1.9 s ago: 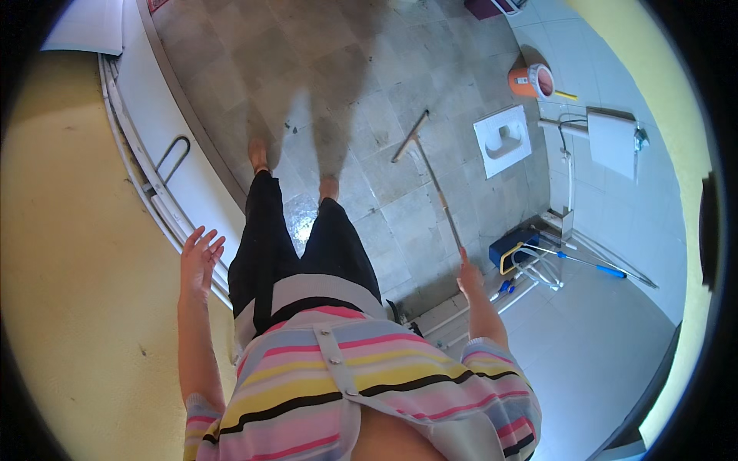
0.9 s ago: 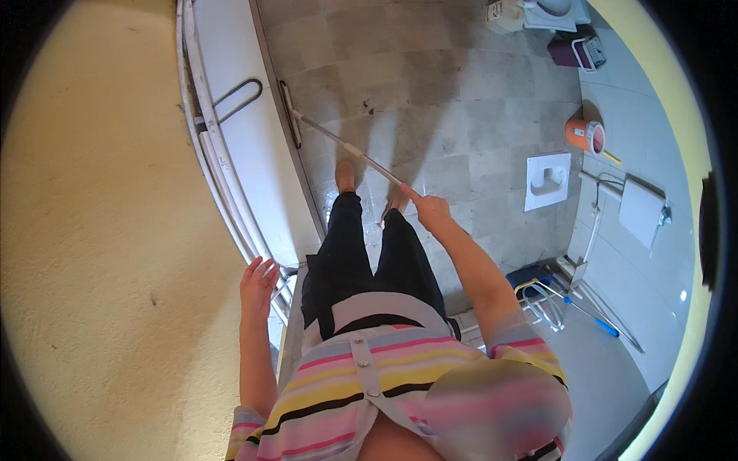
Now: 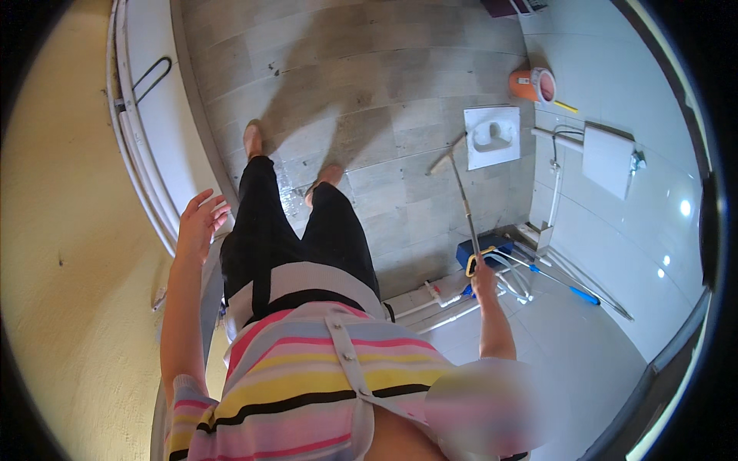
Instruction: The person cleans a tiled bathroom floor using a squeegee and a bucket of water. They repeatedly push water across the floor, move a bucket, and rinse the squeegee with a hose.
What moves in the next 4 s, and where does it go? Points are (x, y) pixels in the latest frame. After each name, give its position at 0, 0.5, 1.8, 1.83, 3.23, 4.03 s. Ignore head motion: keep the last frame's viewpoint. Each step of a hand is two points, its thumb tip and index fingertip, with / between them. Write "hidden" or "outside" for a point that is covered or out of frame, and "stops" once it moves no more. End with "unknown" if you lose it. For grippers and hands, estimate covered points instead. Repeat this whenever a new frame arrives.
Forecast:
long-handled floor squeegee: (466, 205) (307, 129) (384, 79) (377, 67) outside (454, 28)
left hand: (211, 199)/(213, 190) (335, 147)/(326, 152) (369, 81)/(366, 85) (362, 71)/(359, 75) (383, 11)/(377, 10) (438, 47)/(432, 46)
right hand: (477, 268)/(480, 254) (353, 210)/(351, 178) (403, 145)/(396, 130) (399, 129)/(392, 116) (412, 31)/(401, 30) (468, 71)/(457, 70)

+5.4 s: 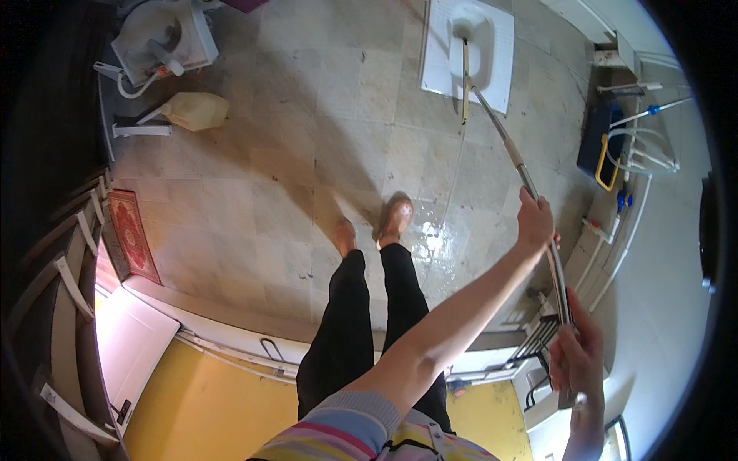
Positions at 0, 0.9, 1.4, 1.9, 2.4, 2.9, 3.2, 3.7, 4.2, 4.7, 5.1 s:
long-handled floor squeegee: (519, 165) (370, 84) (405, 58) (346, 24) (463, 88) (398, 63) (496, 76) (487, 94) (472, 84) outside (482, 50)
orange waste bin with plastic liner: hidden outside outside outside outside outside outside outside outside (279, 12) (283, 35)
white bin rim ring: hidden hidden outside outside outside outside outside outside outside outside (298, 24)
left hand: (537, 195)/(524, 187) (395, 104)/(374, 102) (438, 77)/(420, 77) (370, 37)/(359, 41) (490, 145)/(468, 141) (424, 106)/(405, 104) (529, 124)/(505, 121) outside outside (260, 42)/(250, 45) (269, 62)/(258, 63)
right hand: (563, 328)/(566, 291) (446, 158)/(440, 147) (507, 182)/(497, 155) (391, 49)/(391, 49) (507, 276)/(511, 237) (490, 188)/(480, 167) (589, 220)/(576, 195) (531, 184)/(529, 164) (528, 189)/(526, 166) (450, 40)/(435, 13) (527, 115)/(522, 89)

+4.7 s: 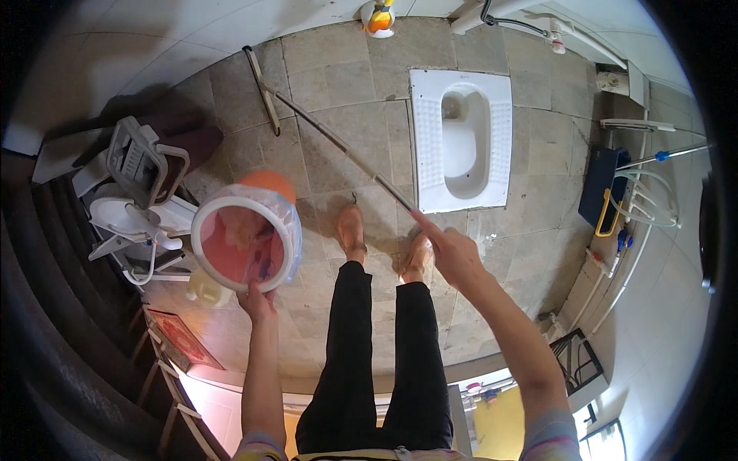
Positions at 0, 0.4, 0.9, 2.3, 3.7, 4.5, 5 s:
long-handled floor squeegee: (375, 179) (477, 221) (486, 216) (389, 201) stops
orange waste bin with plastic liner: (254, 228) (266, 230) (296, 248) stops
white bin rim ring: (242, 243) (282, 244) (294, 253) (252, 298) (299, 255) (297, 252) (298, 263)
left hand: (256, 274)/(245, 265) (271, 270)/(258, 262) (276, 272)/(270, 267) (266, 320)/(263, 315) (298, 296)/(304, 296) (283, 297)/(275, 294) (263, 280)/(256, 274)
right hand: (443, 250)/(424, 218) (510, 314)/(510, 290) (521, 308)/(520, 285) (347, 273)/(348, 273) (331, 251)/(331, 240) (340, 229)/(342, 224) (322, 253)/(325, 248)

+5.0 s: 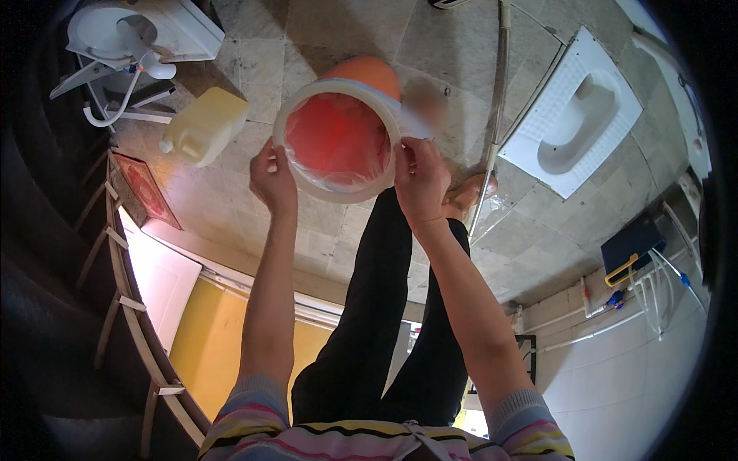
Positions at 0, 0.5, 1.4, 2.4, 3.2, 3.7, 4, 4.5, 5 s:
long-handled floor squeegee: (496, 127) (496, 127) (496, 127) (496, 127) (476, 115) (511, 133) (498, 64) (559, 178) (553, 133)
orange waste bin with plastic liner: (346, 124) (346, 124) (345, 118) (346, 119) (326, 119) (315, 123) (322, 122) (328, 110) (322, 103)
white bin rim ring: (337, 141) (338, 140) (330, 136) (329, 139) (299, 142) (295, 146) (302, 150) (301, 141) (291, 130)
left hand: (281, 148)/(273, 137) (292, 152)/(279, 140) (283, 147)/(273, 135) (285, 149)/(270, 141) (302, 173)/(294, 162) (314, 178)/(310, 168) (322, 184)/(314, 171) (316, 181)/(306, 166) (305, 174)/(299, 159)
right hand: (399, 148)/(406, 143) (389, 147)/(404, 142) (380, 125)/(395, 116) (392, 136)/(408, 127) (468, 191)/(479, 186) (506, 204)/(518, 189) (523, 154)/(526, 113) (536, 254)/(555, 234) (546, 202)/(560, 173)

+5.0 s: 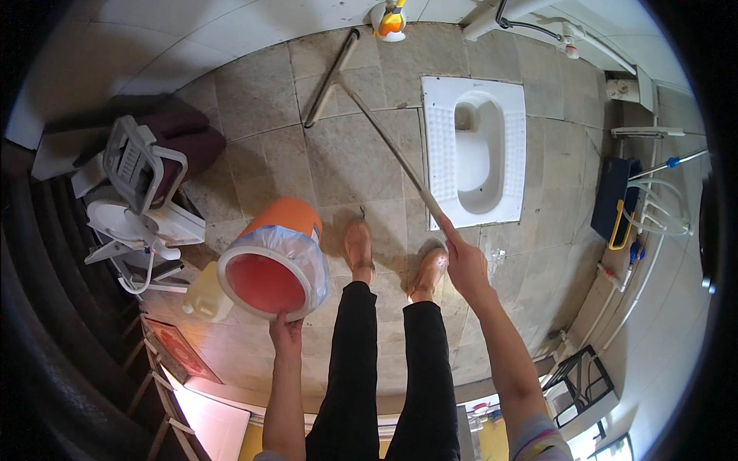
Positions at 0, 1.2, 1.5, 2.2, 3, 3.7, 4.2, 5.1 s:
long-handled floor squeegee: (424, 194) (519, 192) (534, 254) (457, 199) (568, 197) (457, 260) (425, 248) (432, 316)
orange waste bin with plastic liner: (277, 258) (279, 244) (280, 248) (270, 258) (286, 64) (309, 74) stops
white bin rim ring: (265, 282) (265, 267) (264, 272) (258, 280) (278, 60) (303, 49) stops
left hand: (282, 309)/(277, 300) (278, 297)/(272, 286) (279, 300)/(274, 289) (273, 310)/(268, 300) (264, 105)/(260, 102) (272, 77)/(279, 100) (242, 325)/(249, 324) (342, 422)/(350, 418)
right hand: (452, 246)/(447, 218) (531, 238)/(531, 212) (548, 296)/(548, 269) (495, 222)/(460, 198) (607, 238)/(598, 215) (527, 318)/(507, 292) (455, 264)/(420, 239) (455, 317)/(424, 303)

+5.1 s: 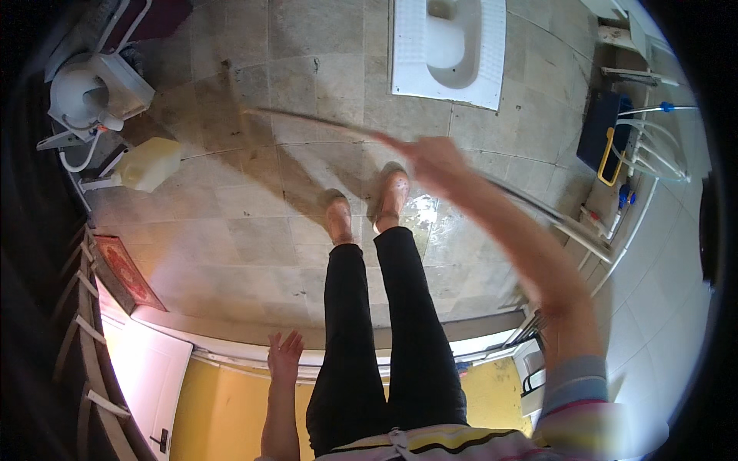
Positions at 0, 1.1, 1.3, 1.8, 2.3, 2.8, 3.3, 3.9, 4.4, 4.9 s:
long-handled floor squeegee: (386, 139) (358, 205) (327, 202) (558, 220) (464, 300) (391, 348) (467, 222) (395, 256) (374, 277) (495, 113)
left hand: (268, 335)/(281, 332) (244, 310)/(256, 308) (243, 305)/(256, 301) (262, 307)/(269, 299) (384, 377)/(373, 349) (359, 366)/(374, 352) (579, 307)/(588, 230) (356, 194)/(399, 186) (412, 234)/(422, 239) unknown
right hand: (420, 162)/(377, 133) (390, 236)/(361, 205) (341, 218)/(316, 196) (583, 254)/(572, 226) (442, 310)/(436, 315) (378, 328)/(373, 326) (466, 184)/(456, 179) (391, 233)/(382, 225) (365, 243)/(361, 234) (520, 81)/(511, 57)

